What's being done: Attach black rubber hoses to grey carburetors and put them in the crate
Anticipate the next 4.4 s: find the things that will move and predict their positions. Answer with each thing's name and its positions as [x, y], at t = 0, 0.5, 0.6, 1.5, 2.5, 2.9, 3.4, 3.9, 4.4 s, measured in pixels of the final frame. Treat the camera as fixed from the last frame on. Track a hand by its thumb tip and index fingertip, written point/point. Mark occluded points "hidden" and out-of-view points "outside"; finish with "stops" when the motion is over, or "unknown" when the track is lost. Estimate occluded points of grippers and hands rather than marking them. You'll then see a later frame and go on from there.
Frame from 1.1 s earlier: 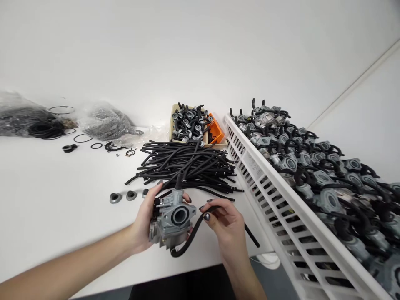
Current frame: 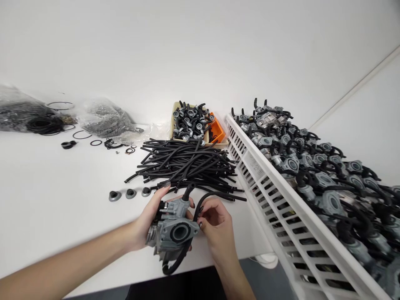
grey carburetor: [173, 230] [174, 232] [173, 232] [174, 235] [172, 242] [177, 225] [175, 206] [171, 204] [173, 207]
long black rubber hose: [199, 206] [191, 209] [189, 207] [179, 201] [174, 205] [167, 201] [176, 222] [179, 220] [181, 226]
left hand: [174, 185]/[194, 202] [176, 186]/[191, 218] [175, 186]/[190, 219] [178, 193]/[189, 201] [179, 190]/[189, 206] [177, 195]/[190, 192] [174, 192]/[179, 175] [171, 194]/[171, 177] [173, 199]/[173, 180]
right hand: [193, 217]/[202, 215] [196, 220]/[192, 215] [197, 222]/[193, 218] [200, 228]/[192, 215] [194, 235]/[198, 190] [201, 211]/[208, 184] [218, 212]/[216, 200] [195, 232]/[184, 225] [201, 228]/[187, 229]

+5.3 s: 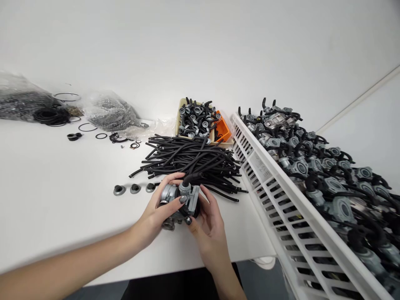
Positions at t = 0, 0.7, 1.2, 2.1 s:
grey carburetor: [179, 203] [179, 207] [174, 215] [170, 224]
long black rubber hose: [185, 213] [181, 213] [172, 233] [164, 244]
left hand: [182, 195]/[182, 175] [171, 178]/[184, 179] [167, 170]/[193, 198] [166, 170]/[190, 207]
right hand: [188, 215]/[200, 186] [191, 213]/[204, 190] [203, 182]/[195, 170] [193, 180]/[186, 179]

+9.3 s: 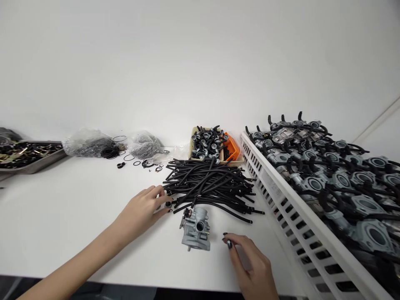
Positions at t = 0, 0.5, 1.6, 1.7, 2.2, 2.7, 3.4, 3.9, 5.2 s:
grey carburetor: [196, 229] [196, 229] [210, 234] [216, 236] [217, 231] [214, 233] stops
metal cap with curved rubber sleeve: [168, 204] [220, 265] [250, 238] [251, 237] [252, 232] [251, 237] stops
left hand: [167, 203]/[170, 201] [217, 265]/[223, 265] [203, 248]/[206, 221] [208, 249]/[210, 227] [210, 246]/[211, 208] [216, 254]/[219, 213] stops
right hand: [231, 244]/[223, 237] [230, 266]/[227, 240] [245, 236]/[239, 230] [246, 236]/[240, 230] [244, 232]/[244, 227] [243, 237]/[245, 229] [240, 235]/[243, 230] [239, 238]/[240, 227] [233, 235]/[233, 231]

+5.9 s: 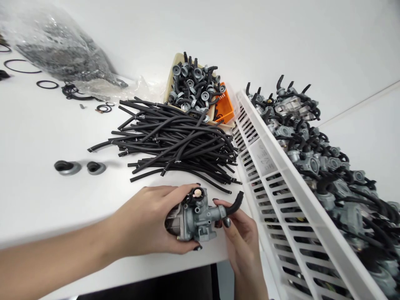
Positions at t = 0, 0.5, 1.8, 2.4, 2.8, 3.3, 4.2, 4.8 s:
left hand: [189, 231]/[202, 189] [190, 229]/[201, 188] [196, 240]/[191, 210] [194, 242]/[190, 216] [193, 238]/[187, 216] [194, 240]/[192, 212] [193, 250]/[196, 212] [195, 247]/[193, 215]
right hand: [223, 216]/[217, 200] [219, 212]/[215, 197] [220, 208]/[219, 197] [220, 208]/[216, 198] [225, 215]/[217, 203] [224, 216]/[219, 204] [221, 221]/[214, 208] [224, 222]/[215, 205]

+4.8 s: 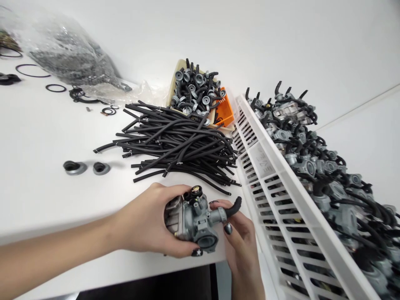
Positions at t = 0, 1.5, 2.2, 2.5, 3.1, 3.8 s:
metal cap with curved rubber sleeve: [231, 211] [236, 219] stops
left hand: [196, 245]/[194, 215] [193, 252]/[191, 217] stops
right hand: [224, 222]/[215, 206] [221, 222]/[218, 216] [223, 233]/[218, 212] [223, 232]/[216, 217] [224, 224]/[215, 215] [223, 227]/[214, 209]

